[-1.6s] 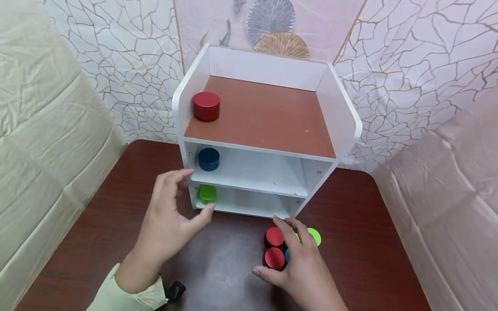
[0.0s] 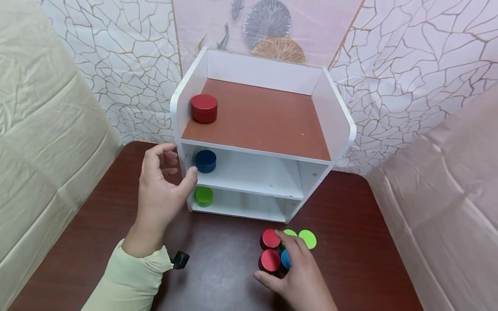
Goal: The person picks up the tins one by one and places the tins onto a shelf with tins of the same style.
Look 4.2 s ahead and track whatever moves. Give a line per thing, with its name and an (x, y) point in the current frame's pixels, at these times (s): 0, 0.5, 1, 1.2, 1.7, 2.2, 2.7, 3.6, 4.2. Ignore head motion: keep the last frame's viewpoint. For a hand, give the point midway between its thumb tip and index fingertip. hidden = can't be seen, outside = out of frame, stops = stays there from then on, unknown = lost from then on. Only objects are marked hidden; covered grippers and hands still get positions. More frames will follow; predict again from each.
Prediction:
left hand: (190, 158) (190, 151) (190, 146) (188, 146) (186, 144) (186, 148) stops
right hand: (269, 250) (273, 249) (274, 254) (274, 258) (271, 258) (269, 260) (269, 258) (269, 264) (269, 265)

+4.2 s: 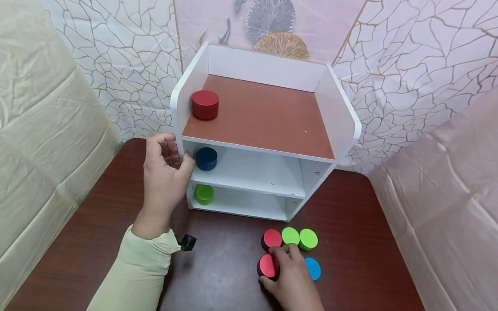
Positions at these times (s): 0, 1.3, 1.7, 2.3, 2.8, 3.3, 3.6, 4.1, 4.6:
red round tin: (268, 266) (268, 268) (269, 265) (269, 263) (267, 257) (270, 240) (274, 226) (282, 195) (278, 159)
right hand: (270, 264) (270, 265) (271, 262) (268, 259) (265, 255) (271, 240) (275, 227) (283, 195) (278, 158)

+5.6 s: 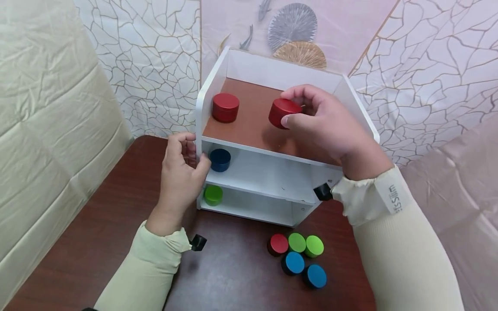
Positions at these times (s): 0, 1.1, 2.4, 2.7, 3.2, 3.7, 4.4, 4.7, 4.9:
red round tin: (285, 113) (272, 117) stops
right hand: (287, 111) (274, 114) (270, 118) (269, 116) (276, 112) (291, 118) (309, 166) (309, 192) (306, 203)

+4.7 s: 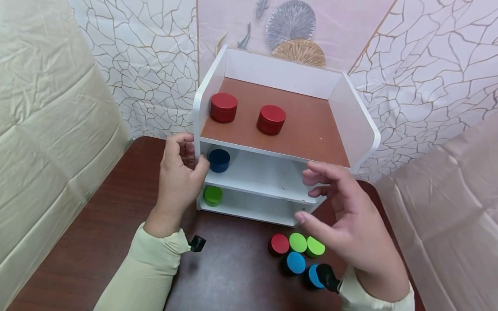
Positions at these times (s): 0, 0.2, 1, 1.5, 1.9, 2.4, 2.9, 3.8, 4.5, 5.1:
right hand: (308, 192) (306, 204) (296, 223) (290, 231) (286, 234) (283, 238) (283, 239) (284, 243) (284, 244) (285, 239)

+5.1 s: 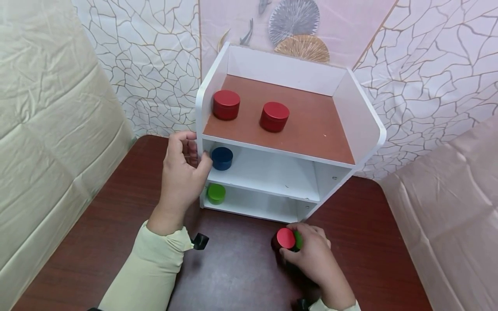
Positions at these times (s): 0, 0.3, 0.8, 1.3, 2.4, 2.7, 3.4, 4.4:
red round tin: (285, 239) (285, 238) (285, 238) (283, 235) (298, 222) (306, 210) (315, 176) (316, 120)
right hand: (289, 237) (289, 237) (287, 236) (286, 234) (299, 223) (308, 209) (315, 174) (321, 113)

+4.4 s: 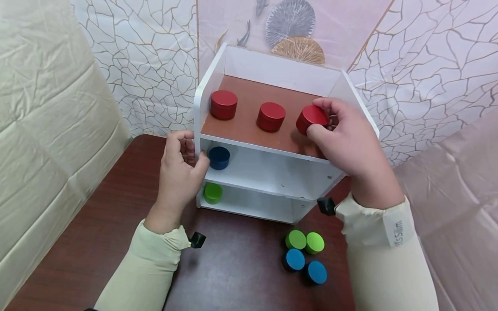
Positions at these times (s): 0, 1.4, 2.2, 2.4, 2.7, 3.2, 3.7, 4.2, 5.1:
right hand: (316, 113) (310, 119) (312, 108) (314, 105) (316, 104) (318, 121) (320, 145) (323, 176) (320, 216)

